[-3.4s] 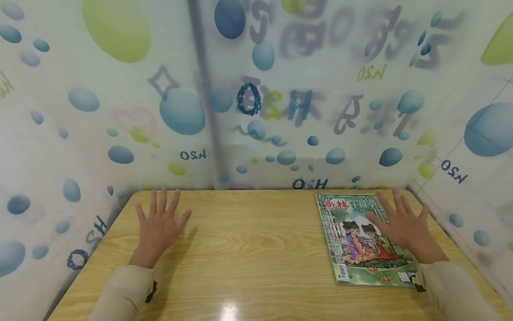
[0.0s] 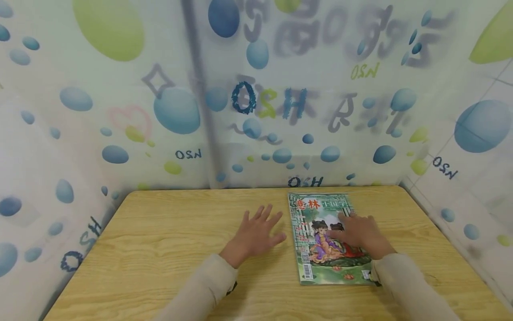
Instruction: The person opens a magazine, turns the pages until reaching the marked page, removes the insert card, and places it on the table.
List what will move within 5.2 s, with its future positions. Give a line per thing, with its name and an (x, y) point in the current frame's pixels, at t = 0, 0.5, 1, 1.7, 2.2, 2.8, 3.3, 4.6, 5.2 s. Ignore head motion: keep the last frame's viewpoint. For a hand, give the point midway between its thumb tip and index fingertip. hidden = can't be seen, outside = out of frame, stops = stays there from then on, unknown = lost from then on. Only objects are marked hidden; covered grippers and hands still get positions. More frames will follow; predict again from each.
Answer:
magazine with green illustrated cover: (330, 238) (316, 239) (304, 240) (294, 241) (284, 241) stops
left hand: (279, 223) (286, 231) (283, 238) (269, 241) (260, 242) unknown
right hand: (329, 225) (316, 225) (306, 225) (297, 229) (294, 233) (304, 254) (310, 261) stops

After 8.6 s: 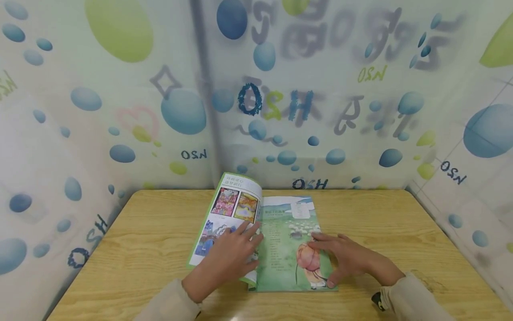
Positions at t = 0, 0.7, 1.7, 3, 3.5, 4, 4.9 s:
left hand: (257, 250) (258, 251) (254, 251) (261, 258) (260, 263) (257, 261) (265, 252)
right hand: (312, 264) (312, 264) (312, 264) (308, 254) (305, 245) (309, 241) (321, 240)

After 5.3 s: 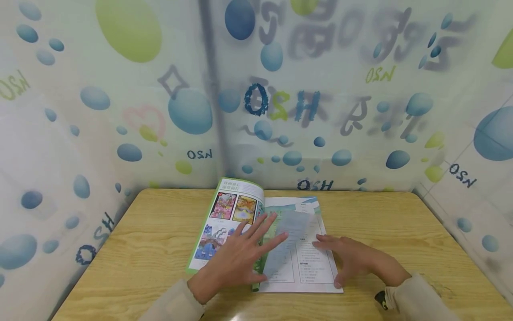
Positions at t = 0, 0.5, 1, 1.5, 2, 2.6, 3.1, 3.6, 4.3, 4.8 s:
left hand: (274, 258) (273, 261) (271, 262) (272, 270) (268, 266) (267, 262) (262, 262) (262, 257) (259, 255) (258, 255)

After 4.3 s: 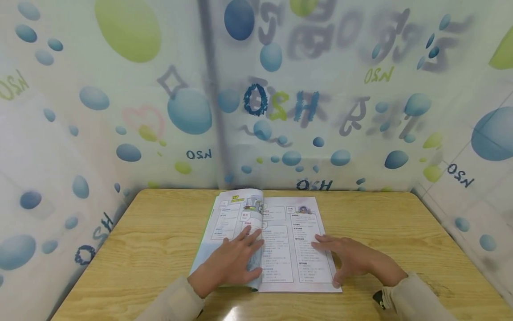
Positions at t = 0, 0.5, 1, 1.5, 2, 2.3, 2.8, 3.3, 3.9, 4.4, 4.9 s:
left hand: (259, 255) (257, 255) (255, 255) (257, 255) (258, 253) (259, 255) (263, 262) (262, 261) (266, 257) (275, 261) (276, 267)

